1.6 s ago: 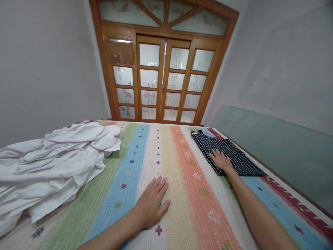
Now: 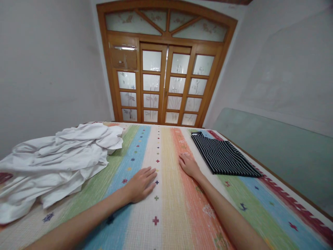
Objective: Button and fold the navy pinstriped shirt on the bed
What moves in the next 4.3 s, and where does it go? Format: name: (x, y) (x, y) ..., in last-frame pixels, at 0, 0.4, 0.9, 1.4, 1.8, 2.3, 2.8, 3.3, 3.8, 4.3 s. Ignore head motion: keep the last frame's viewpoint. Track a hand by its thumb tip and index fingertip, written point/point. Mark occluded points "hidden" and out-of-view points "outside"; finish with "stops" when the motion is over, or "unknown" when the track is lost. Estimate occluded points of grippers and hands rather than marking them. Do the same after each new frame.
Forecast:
white button-up shirt: (63, 154) (65, 152) (80, 153) (126, 174) (127, 194) (167, 196) (171, 193) (170, 183) (171, 177) (173, 171)
left hand: (154, 184)/(158, 175) (110, 145)/(110, 144) (92, 102)/(91, 108) (160, 110)/(156, 121) (151, 134)/(144, 141) (157, 161)/(145, 166) (149, 166)/(152, 163) (130, 181)/(123, 179) (150, 151)/(147, 144) (157, 159)/(157, 147)
right hand: (180, 160)/(178, 157) (180, 159)/(178, 157) (176, 160)/(173, 159) (151, 163)/(144, 153) (153, 172)/(151, 166) (187, 146)/(191, 145) (186, 161)/(186, 160) (187, 161)/(187, 153) (186, 151)/(183, 136) (194, 150)/(189, 138)

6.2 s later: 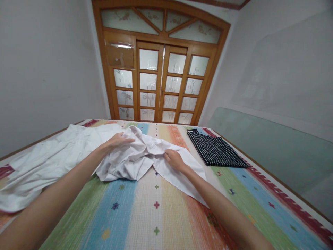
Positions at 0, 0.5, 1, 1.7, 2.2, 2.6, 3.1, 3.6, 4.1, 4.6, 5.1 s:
white button-up shirt: (148, 154) (156, 164) (173, 179) (167, 171) (151, 168) (151, 169) (162, 173) (164, 169) (158, 170) (158, 172) (164, 165)
right hand: (166, 154)/(164, 156) (170, 161)/(175, 162) unknown

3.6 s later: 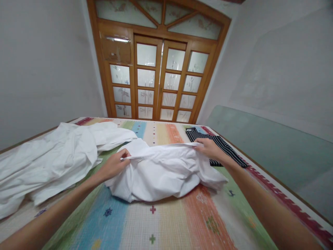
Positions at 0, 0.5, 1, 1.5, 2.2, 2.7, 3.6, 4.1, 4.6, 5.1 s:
white button-up shirt: (161, 171) (154, 172) (154, 174) (161, 167) (156, 173) (164, 167) (159, 160) (158, 170) (157, 165) (159, 159)
left hand: (130, 159)/(129, 160) (123, 156)/(122, 154) (118, 153)/(118, 158) (117, 154)/(118, 158) (135, 201)/(139, 175) (124, 157)/(132, 152) (121, 109)/(126, 106) unknown
right hand: (194, 147)/(192, 148) (184, 160)/(180, 153) (183, 163)/(180, 158) (201, 135)/(204, 137) (188, 170)/(184, 162) (197, 150)/(193, 148) (202, 113)/(200, 115) (167, 147)/(170, 149) (168, 144)/(173, 141) (167, 140)/(172, 137)

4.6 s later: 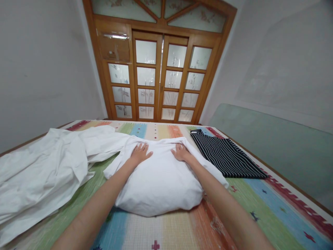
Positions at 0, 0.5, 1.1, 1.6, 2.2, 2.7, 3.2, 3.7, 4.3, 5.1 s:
white button-up shirt: (160, 175) (162, 168) (160, 165) (159, 164) (157, 163) (158, 163) (159, 160) (163, 160) (161, 160) (160, 158)
left hand: (151, 153)/(148, 146) (153, 147)/(148, 140) (153, 144)/(149, 138) (146, 151)/(147, 150) (124, 168)/(120, 159) (116, 164)/(117, 164) (128, 181)/(131, 165) (133, 180)/(137, 173) (124, 169)/(122, 157) (151, 185)/(147, 181)
right hand: (172, 150)/(177, 145) (171, 145)/(175, 141) (170, 143)/(174, 139) (170, 143)/(174, 139) (171, 144)/(171, 144) (159, 197)/(157, 199) (161, 196)/(160, 176) (191, 174)/(190, 169) (194, 175)/(193, 159) (185, 174)/(181, 176)

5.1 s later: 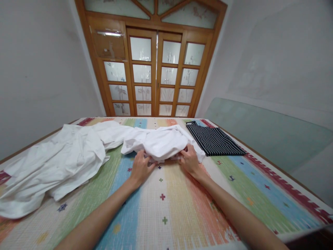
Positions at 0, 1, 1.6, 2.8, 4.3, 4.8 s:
white button-up shirt: (161, 142) (161, 144) (164, 144) (170, 145) (171, 181) (169, 179)
left hand: (156, 162)/(152, 160) (147, 158)/(150, 155) (139, 147)/(141, 143) (134, 144)/(132, 149) (157, 143)/(156, 146) (136, 148)/(134, 150)
right hand: (181, 153)/(179, 154) (181, 154)/(182, 146) (198, 142)/(198, 143) (219, 141)/(221, 146) unknown

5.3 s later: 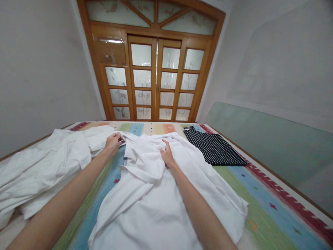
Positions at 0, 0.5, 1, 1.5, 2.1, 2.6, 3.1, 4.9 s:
white button-up shirt: (164, 187) (162, 187) (161, 188) (158, 185) (157, 182) (159, 183) (158, 184) (154, 182)
left hand: (122, 132)/(122, 135) (126, 144)/(125, 144) (129, 151)/(127, 150) (122, 146)/(124, 146) (121, 142)/(120, 148) (107, 147)/(108, 141) (99, 155)/(93, 159) unknown
right hand: (160, 151)/(159, 141) (160, 151)/(155, 147) (153, 151)/(149, 151) (149, 148)/(149, 148) (159, 138)/(159, 140) (156, 139)/(156, 138) (152, 142)/(151, 142) (152, 142)/(152, 140)

